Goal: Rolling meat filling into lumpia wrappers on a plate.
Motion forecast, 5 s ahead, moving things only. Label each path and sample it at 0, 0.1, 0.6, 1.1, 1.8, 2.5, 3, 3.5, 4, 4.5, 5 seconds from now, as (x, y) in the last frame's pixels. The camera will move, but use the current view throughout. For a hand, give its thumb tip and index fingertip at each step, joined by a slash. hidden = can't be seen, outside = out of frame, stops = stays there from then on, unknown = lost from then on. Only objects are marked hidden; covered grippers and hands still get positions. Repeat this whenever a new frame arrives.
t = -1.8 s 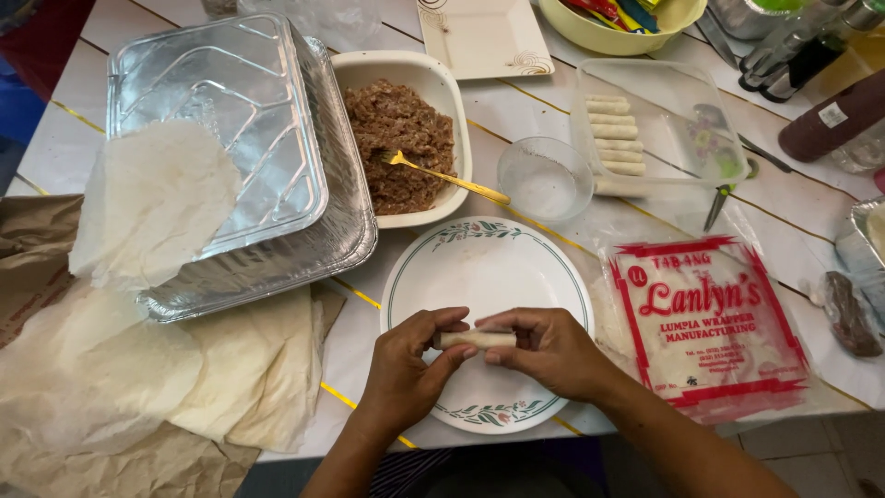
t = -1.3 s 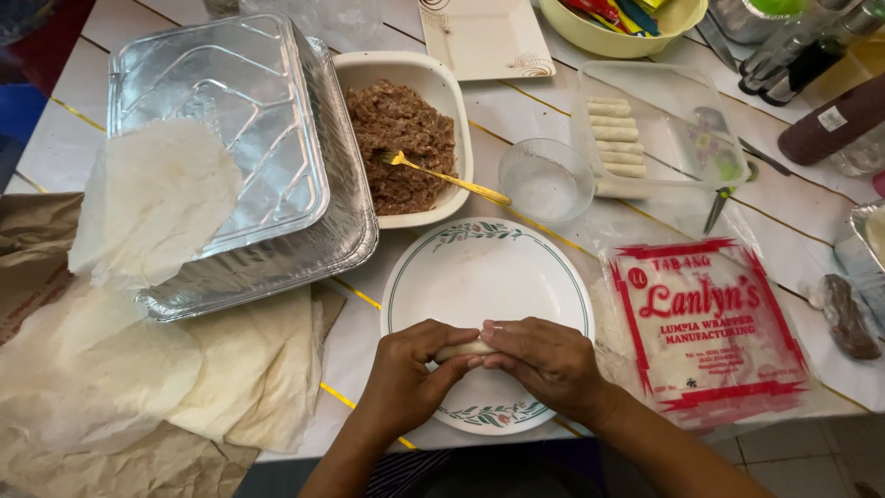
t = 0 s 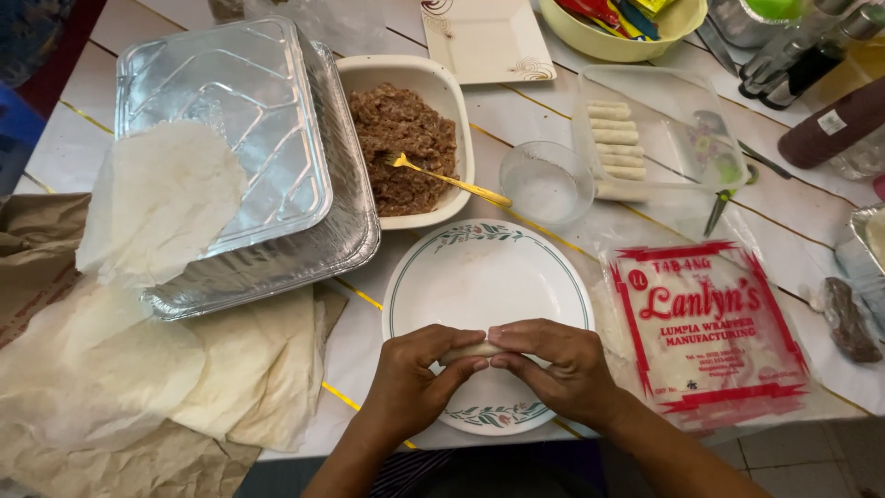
rolled lumpia: (474, 351) (476, 351) (461, 350) (462, 351) (487, 347) (496, 339) (487, 344) (484, 347) stops
left hand: (486, 362)/(484, 336) (487, 366)/(479, 332) (480, 366)/(472, 332) (484, 362)/(466, 347) (493, 361)/(489, 339) (506, 358)/(492, 328) (494, 355)/(488, 332) (494, 360)/(499, 323) (491, 358)/(498, 328) (488, 359)/(488, 321) (492, 361)/(496, 330)
right hand: (496, 361)/(491, 338) (497, 360)/(496, 341) (487, 358)/(482, 343) (485, 373)/(484, 328) (498, 356)/(500, 327) (501, 349)/(511, 305) (503, 354)/(507, 314) (506, 353)/(509, 338) (504, 351)/(506, 342) (506, 364)/(513, 317) (506, 357)/(511, 340)

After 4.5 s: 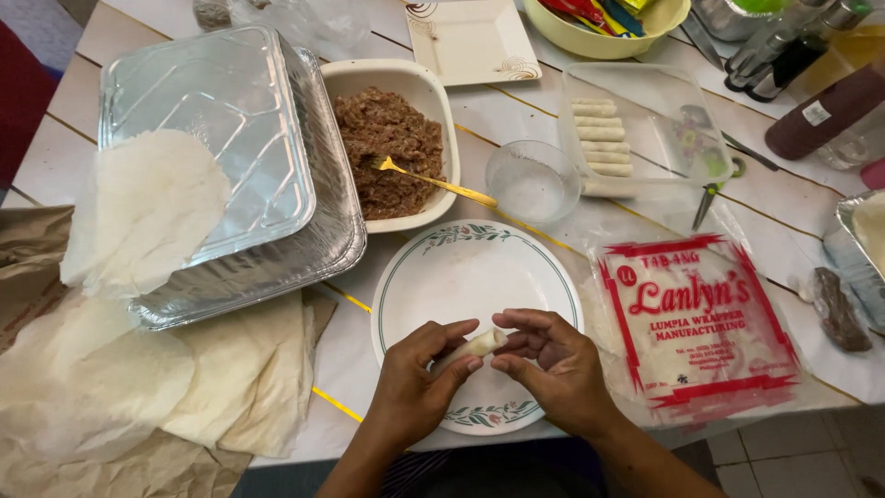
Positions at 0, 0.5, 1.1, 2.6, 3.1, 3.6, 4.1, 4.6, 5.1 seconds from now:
left hand: (477, 361)/(476, 323) (481, 362)/(484, 331) (476, 359)/(481, 332) (473, 356)/(486, 337) (478, 362)/(490, 340) (471, 361)/(483, 346) stops
right hand: (495, 365)/(502, 317) (495, 358)/(500, 340) (501, 345)/(497, 343) (498, 375)/(501, 316) (488, 357)/(475, 336) (497, 373)/(500, 334) (491, 367)/(490, 339) (489, 359)/(488, 348) (497, 381)/(509, 350)

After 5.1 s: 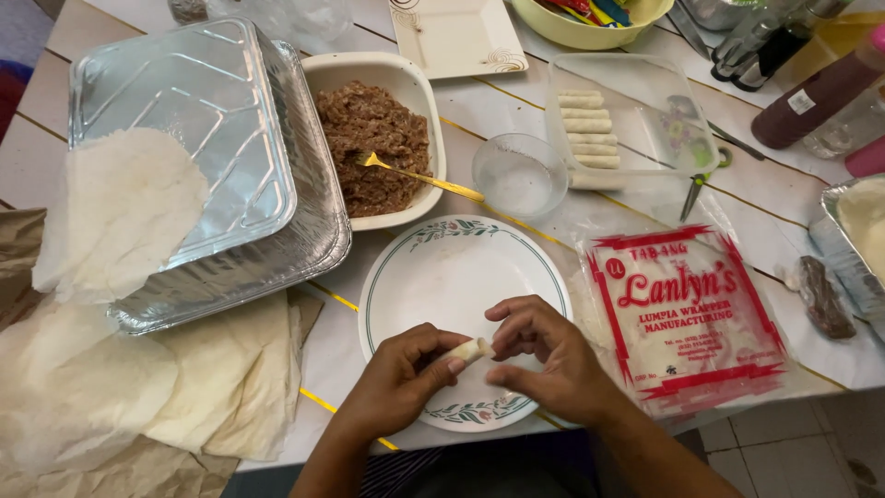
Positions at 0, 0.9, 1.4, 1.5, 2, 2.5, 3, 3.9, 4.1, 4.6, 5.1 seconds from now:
rolled lumpia: (459, 356) (459, 361) (459, 357) (458, 357) (459, 353) (453, 337) (458, 326) (466, 328) (455, 330) (451, 328) (454, 318)
green-handled scissors: (698, 181) (698, 181) (698, 181) (698, 181) (698, 181) (698, 181) (700, 167) (724, 192) (724, 194) (765, 211) (786, 288)
left hand: (462, 361)/(475, 348) (472, 372)/(478, 344) (466, 367)/(470, 341) (465, 369)/(471, 339) (469, 357)/(476, 345) (463, 343)/(466, 338) (470, 328)/(471, 323) (475, 330)/(474, 318) (470, 340)/(470, 314) (463, 337)/(464, 314) (463, 322)/(469, 309)
right hand: (487, 379)/(498, 347) (478, 367)/(465, 343) (478, 364)/(468, 341) (476, 365)/(466, 342) (477, 361)/(466, 334) (734, 191)/(720, 170) (707, 160)/(689, 142) (736, 213)/(757, 194) (749, 212)/(759, 193) (800, 234)/(815, 219) (731, 342)/(731, 318)

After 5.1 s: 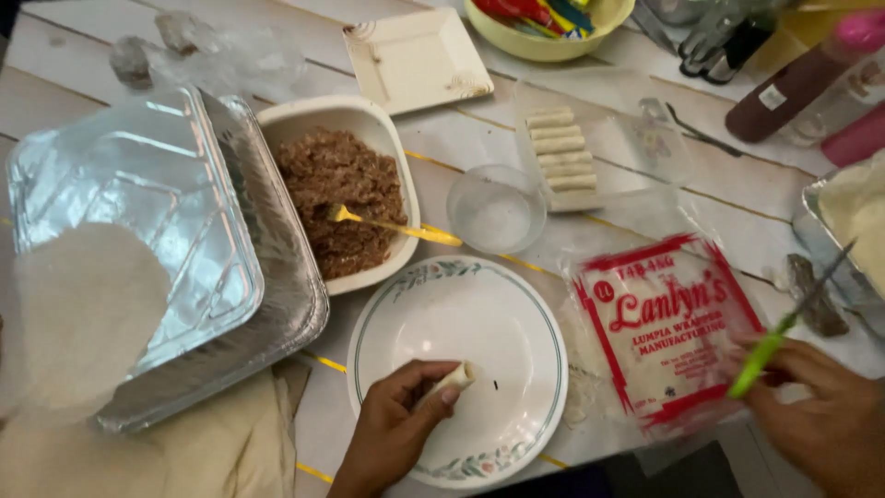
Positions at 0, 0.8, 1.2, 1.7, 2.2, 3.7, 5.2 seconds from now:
rolled lumpia: (447, 385) (439, 394) (437, 394) (438, 403) (447, 419) (442, 437) (447, 441)
green-handled scissors: (781, 329) (572, 448) (546, 447) (519, 470) (498, 488) outside (495, 494)
left hand: (456, 391)/(461, 371) (445, 401)/(451, 379) (441, 403)/(447, 381) (445, 411)/(446, 388) (460, 426)/(463, 402) (452, 440)/(466, 427) (454, 435)/(469, 442)
right hand: (730, 375)/(728, 350) (546, 481)/(555, 444) (525, 489)/(525, 441) outside/(505, 481) outside/(485, 497) outside outside/(484, 492)

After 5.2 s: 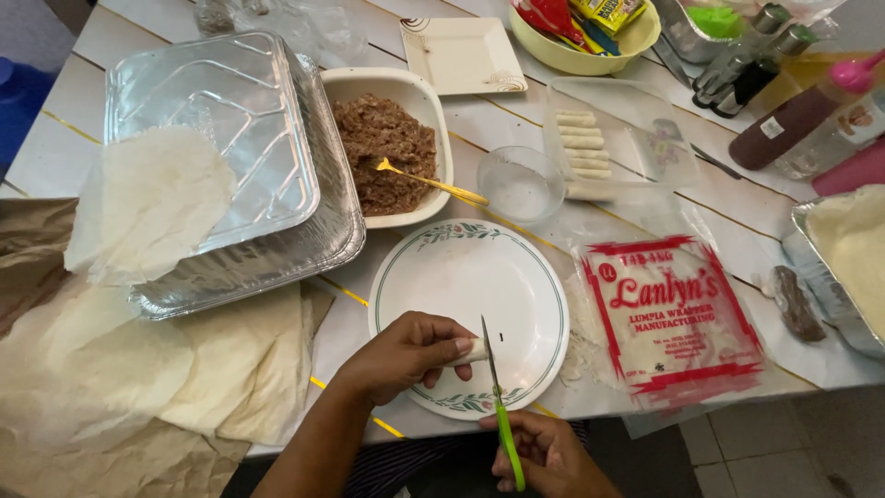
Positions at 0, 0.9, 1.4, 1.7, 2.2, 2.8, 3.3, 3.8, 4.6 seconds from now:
green-handled scissors: (499, 403) (585, 375) (607, 318) stops
left hand: (470, 344)/(480, 357) (475, 343)/(483, 334) (476, 350)/(483, 338) (472, 350)/(481, 334) (477, 347)/(483, 334) (484, 359)/(495, 353) stops
right hand: (500, 460)/(482, 425) (560, 425)/(579, 391) (614, 362)/(637, 337) (623, 354)/(630, 336) (609, 337)/(607, 320) (493, 363)/(501, 352) (491, 367)/(495, 343) (487, 362)/(489, 354) (488, 356)/(491, 356)

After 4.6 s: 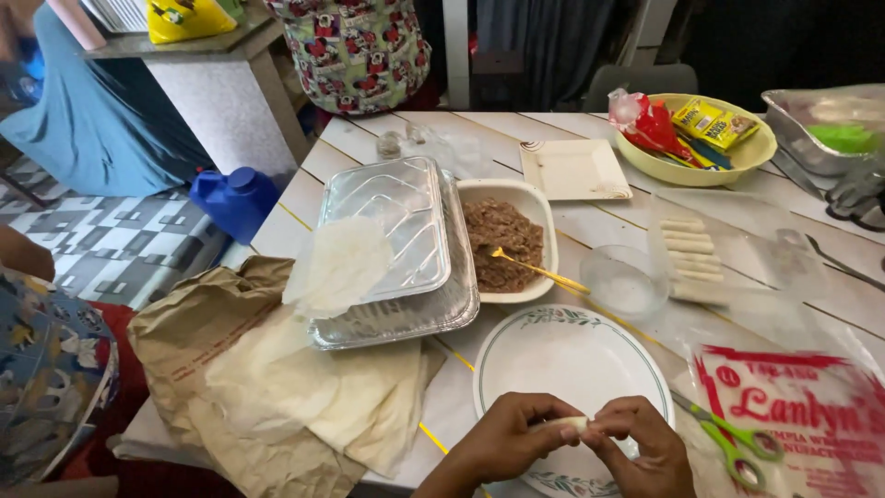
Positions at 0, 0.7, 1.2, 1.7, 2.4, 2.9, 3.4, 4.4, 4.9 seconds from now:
left hand: (580, 429)/(587, 429) (571, 427)/(576, 413) (573, 432)/(578, 415) (574, 436)/(577, 414) (570, 432)/(575, 415) (573, 431)/(578, 416) (570, 432)/(578, 413) (571, 432)/(576, 415) (574, 433)/(581, 425)
right hand: (586, 433)/(589, 434) (593, 448)/(608, 429) (586, 443)/(594, 429) (585, 429)/(584, 424) (586, 438)/(599, 418) (579, 435)/(583, 426) (595, 428)/(589, 403) (602, 434)/(597, 412) (589, 436)/(590, 429)

